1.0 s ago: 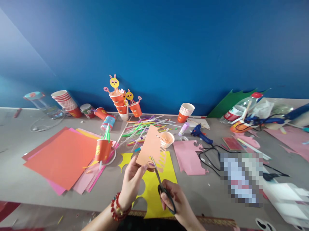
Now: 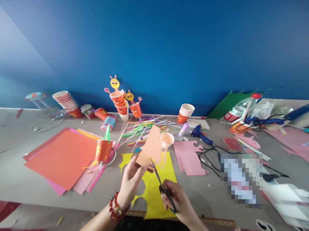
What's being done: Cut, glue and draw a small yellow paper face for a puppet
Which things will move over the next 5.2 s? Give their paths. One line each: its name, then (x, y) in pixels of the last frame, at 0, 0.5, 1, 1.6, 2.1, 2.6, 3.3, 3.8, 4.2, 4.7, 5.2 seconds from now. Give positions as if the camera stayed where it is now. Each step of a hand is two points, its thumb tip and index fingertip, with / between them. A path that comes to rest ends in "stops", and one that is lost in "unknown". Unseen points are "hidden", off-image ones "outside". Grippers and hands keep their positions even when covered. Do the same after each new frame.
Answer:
left hand: (146, 163)/(148, 161) (148, 165)/(148, 163) (144, 164)/(145, 160) (142, 162)/(142, 163) (140, 160)/(139, 161) (140, 158)/(138, 161) (139, 157)/(140, 160) (138, 157)/(139, 162) stops
right hand: (162, 194)/(168, 197) (164, 199)/(163, 199) (167, 202)/(171, 199) (163, 196)/(173, 194) (164, 194)/(174, 188) (164, 193)/(174, 187) (164, 193)/(175, 185) (165, 193)/(176, 183) (163, 192)/(175, 186) (163, 192)/(169, 188) (163, 192)/(168, 190)

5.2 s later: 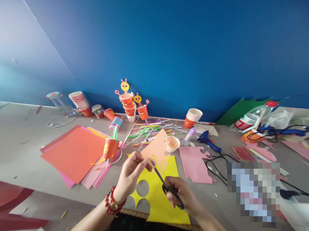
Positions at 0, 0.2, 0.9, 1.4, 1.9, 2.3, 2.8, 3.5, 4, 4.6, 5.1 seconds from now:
black-handled scissors: (164, 183) (164, 183) (162, 184) (162, 184) (162, 184) (162, 184) (161, 184) (161, 185) (161, 185) (161, 186) (173, 194)
left hand: (146, 159)/(144, 164) (147, 159)/(144, 164) (148, 161)/(145, 167) (148, 161)/(144, 166) (149, 163)/(147, 168) (150, 164)/(148, 169) (152, 165)/(150, 171) (151, 165)/(153, 166) (151, 166)/(154, 167) (151, 166)/(152, 169) (150, 164)/(149, 168)
right hand: (167, 194)/(173, 194) (168, 195)/(173, 194) (166, 197)/(170, 196) (165, 195)/(169, 196) (165, 194)/(167, 194) (165, 194)/(166, 195) (164, 193)/(162, 195) (163, 194)/(163, 195) (163, 193)/(165, 195) (161, 193)/(163, 196) (174, 203)/(182, 207)

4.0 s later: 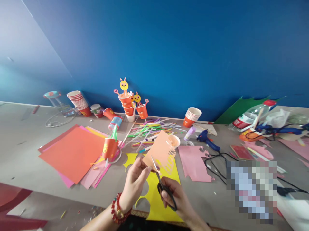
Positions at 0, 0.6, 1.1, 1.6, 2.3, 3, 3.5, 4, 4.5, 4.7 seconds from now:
black-handled scissors: (161, 184) (160, 184) (173, 192) (207, 189) (194, 183) (183, 179) (175, 178) (176, 181) (162, 195) (163, 196)
peach paper sheet with cutouts: (160, 150) (161, 150) (162, 150) (169, 148) (201, 175) stops
small pink and peach paper ear: hidden hidden hidden (160, 174) (160, 174) hidden hidden (160, 184) (157, 178) (157, 179)
left hand: (151, 165)/(153, 166) (151, 165)/(152, 168) (150, 163)/(149, 167) (156, 160)/(154, 159) (159, 170)/(160, 170) (159, 173)/(161, 177) (157, 192)/(165, 194) (158, 183)/(159, 184) (155, 176)/(154, 181) (156, 176)/(155, 181)
right hand: (163, 192)/(164, 194) (160, 192)/(162, 194) (173, 201)/(182, 205) (207, 198)/(197, 200) unknown

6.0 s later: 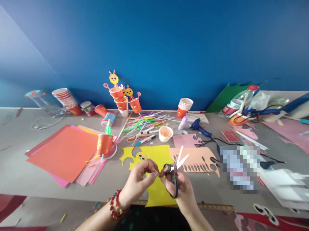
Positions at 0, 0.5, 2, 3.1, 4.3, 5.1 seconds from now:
black-handled scissors: (174, 170) (169, 173) (164, 184) (162, 183) (162, 183) (164, 184)
small pink and peach paper ear: (158, 173) (157, 171) (156, 168) stops
right hand: (159, 177)/(164, 173) (156, 182)/(163, 179) (161, 196)/(170, 195) (155, 193)/(164, 193) (156, 194)/(166, 193) (159, 195)/(169, 194)

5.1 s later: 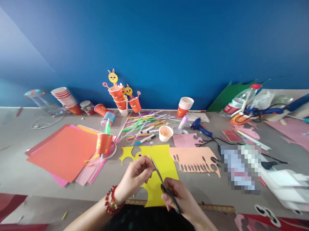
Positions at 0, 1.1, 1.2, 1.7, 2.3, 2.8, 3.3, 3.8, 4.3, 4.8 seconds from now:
black-handled scissors: (164, 184) (163, 183) (163, 183) (166, 180) (166, 179) (167, 178) (166, 179) (166, 179) (164, 181) (163, 182)
small pink and peach paper ear: hidden hidden hidden hidden hidden (137, 180) (139, 177) (142, 173) (144, 169) (155, 167)
left hand: (155, 166)/(152, 170) (155, 166)/(152, 171) (155, 166)/(152, 170) (149, 161)/(153, 160) (149, 162)/(152, 163) (145, 157)/(150, 158) (135, 178)/(137, 183) (135, 177)/(136, 183) (143, 169)/(144, 164) (154, 167)/(153, 152)
right hand: (158, 196)/(169, 194) (156, 194)/(168, 194) (157, 193)/(169, 194) (161, 186)/(167, 189) (161, 185)/(167, 189) (161, 186)/(167, 189) (160, 186)/(166, 190) (159, 188)/(166, 191) (158, 190)/(166, 192) (160, 192)/(169, 193)

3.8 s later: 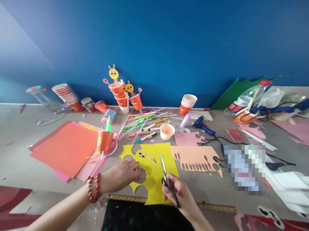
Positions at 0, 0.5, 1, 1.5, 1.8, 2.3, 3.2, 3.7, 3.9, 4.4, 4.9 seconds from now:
small pink and peach paper ear: (142, 171) (144, 168) (155, 166) (155, 166) (155, 166) (156, 166) (157, 165) stops
left hand: (135, 175)/(136, 181) (143, 167)/(145, 163) (154, 165)/(154, 151) (154, 166)/(154, 152) (154, 166)/(155, 152) (155, 165)/(156, 154) (156, 161)/(154, 163) (160, 166)/(157, 166) stops

